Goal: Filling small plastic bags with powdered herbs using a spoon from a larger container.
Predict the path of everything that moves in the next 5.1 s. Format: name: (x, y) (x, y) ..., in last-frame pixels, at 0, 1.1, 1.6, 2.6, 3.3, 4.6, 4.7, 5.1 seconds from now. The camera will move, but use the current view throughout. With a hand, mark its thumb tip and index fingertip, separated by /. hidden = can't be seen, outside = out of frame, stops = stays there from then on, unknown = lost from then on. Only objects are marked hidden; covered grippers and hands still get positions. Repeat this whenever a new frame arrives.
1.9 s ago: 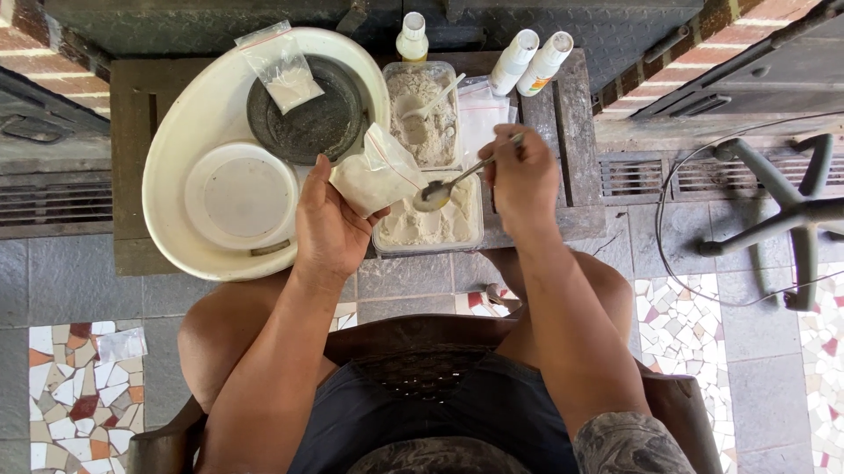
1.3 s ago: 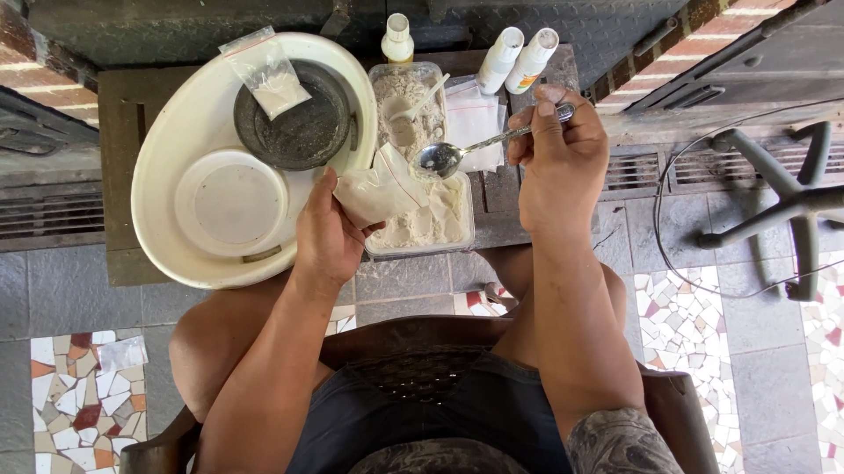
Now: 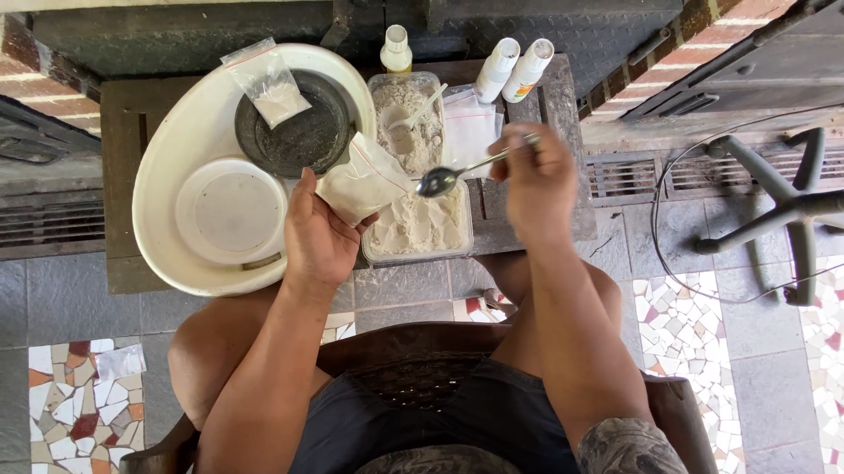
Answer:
metal spoon: (470, 169) (440, 185) (438, 180) (448, 170) (472, 137) (454, 179) (454, 180) (451, 191)
right hand: (522, 136)/(504, 132) (467, 161)/(457, 158) (465, 159)/(454, 155) (485, 141)/(470, 134) (535, 100)/(520, 88) (481, 152)/(469, 153) (478, 153)/(468, 156) (470, 159)/(460, 163)

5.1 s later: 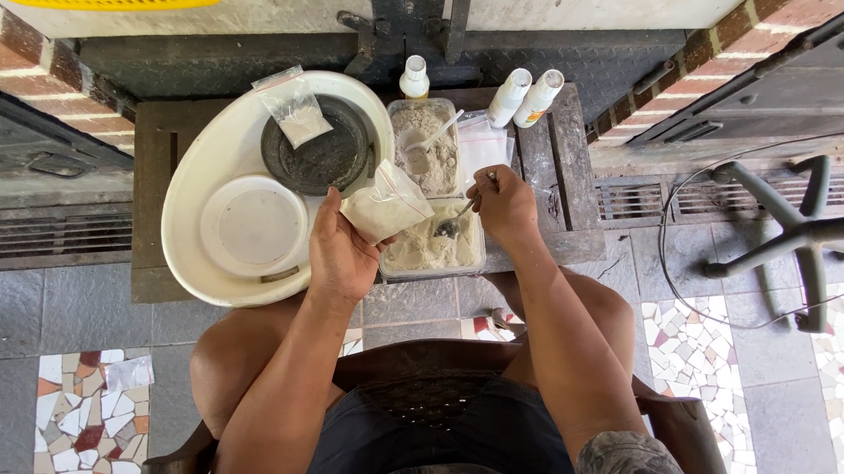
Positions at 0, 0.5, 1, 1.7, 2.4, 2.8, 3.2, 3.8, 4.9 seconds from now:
small zip bag of pale powder: (386, 205) (387, 206) (396, 213) (402, 214) (402, 209) (401, 206) (376, 198) stops
metal spoon: (466, 209) (473, 202) (510, 164) (467, 172) (439, 187) (445, 183) (471, 168) (429, 199) hidden
left hand: (325, 188)/(365, 194) (328, 187)/(366, 192) (338, 193)/(369, 197) (345, 193)/(382, 198) (341, 189)/(383, 185) (345, 192)/(387, 191) (317, 191)/(358, 187) (311, 184)/(357, 186) (317, 186)/(369, 183)
right hand: (484, 179)/(475, 182) (501, 167)/(488, 168) (575, 130)/(561, 120) (508, 147)/(497, 137) (465, 177)/(451, 169) (481, 170)/(463, 162) (529, 159)/(511, 144) (437, 172)/(429, 166) (405, 198)/(413, 174)

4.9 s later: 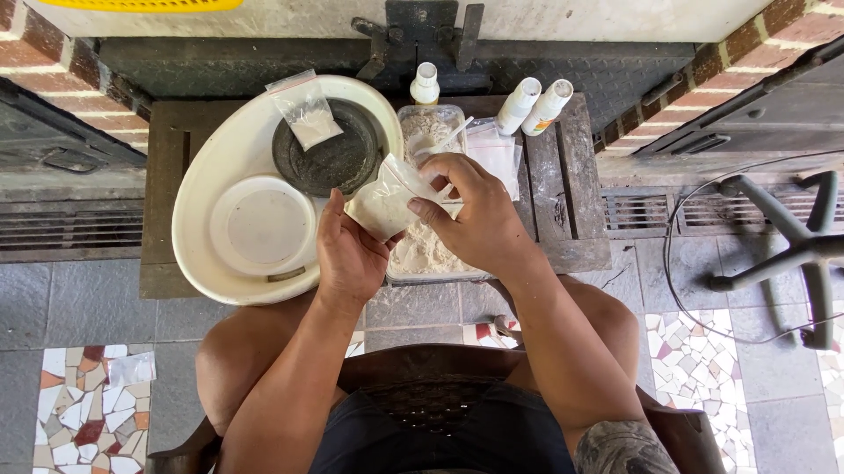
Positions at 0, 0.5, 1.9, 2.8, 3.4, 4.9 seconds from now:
small zip bag of pale powder: (389, 200) (418, 178) (418, 172) (411, 185) (409, 196) (391, 193)
left hand: (328, 189)/(378, 187) (345, 193)/(390, 195) (376, 181)/(387, 171) (358, 175)/(380, 176) (356, 184)/(374, 191) (344, 170)/(365, 183)
right hand: (414, 202)/(423, 179) (430, 191)/(433, 190) (459, 172)/(463, 180) (445, 183)/(455, 185) (440, 198)/(443, 203) (429, 175)/(445, 159)

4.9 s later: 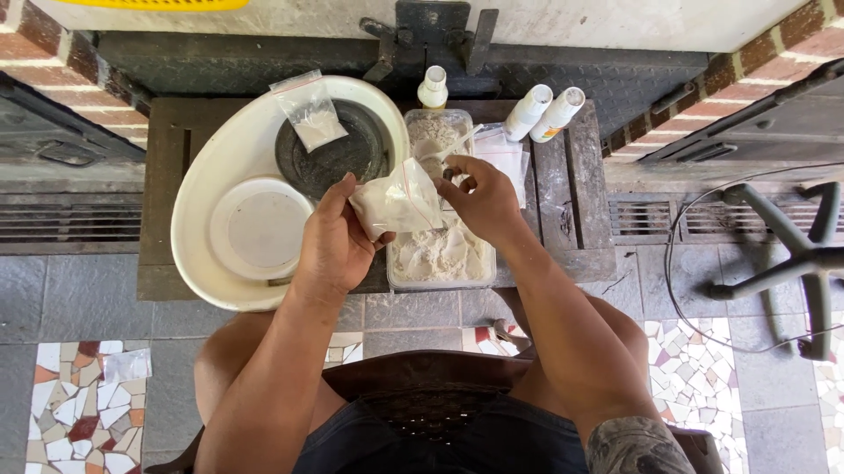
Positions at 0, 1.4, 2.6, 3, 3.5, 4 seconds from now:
metal spoon: hidden (450, 214) (464, 212) (456, 213) (476, 205) (538, 169)
right hand: (435, 182)/(452, 165) (458, 197)/(451, 192) (477, 191)/(471, 184) (473, 190)/(465, 185) (503, 179)/(491, 170) (611, 129)/(596, 117)

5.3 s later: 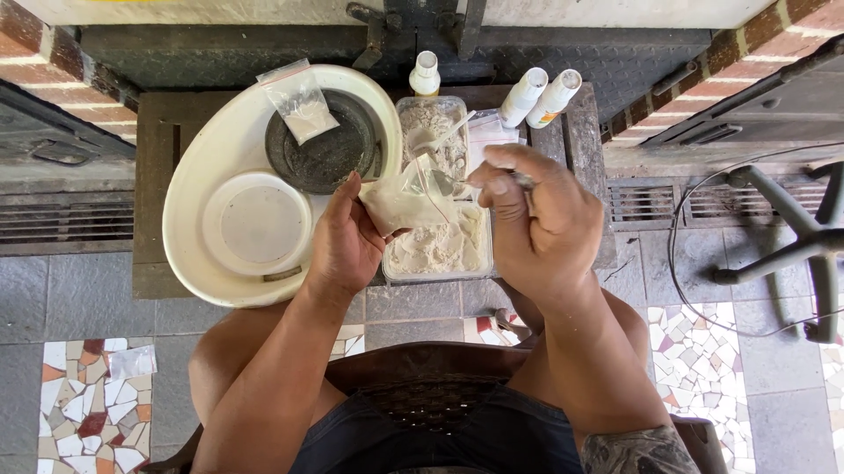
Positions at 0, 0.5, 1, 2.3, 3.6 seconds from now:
small zip bag of pale powder: (407, 200) (377, 179) (384, 184) (387, 186) (395, 191)
metal spoon: (467, 183) (449, 207) (428, 218) (454, 220) (531, 155)
left hand: (353, 175)/(384, 168) (319, 160)/(358, 168) (322, 163)/(364, 170) (325, 164)/(366, 171) (340, 169)/(372, 173)
right hand: (502, 171)/(492, 159) (478, 179)/(470, 173) (448, 192)/(440, 193) (465, 188)/(454, 193) (597, 105)/(581, 101)

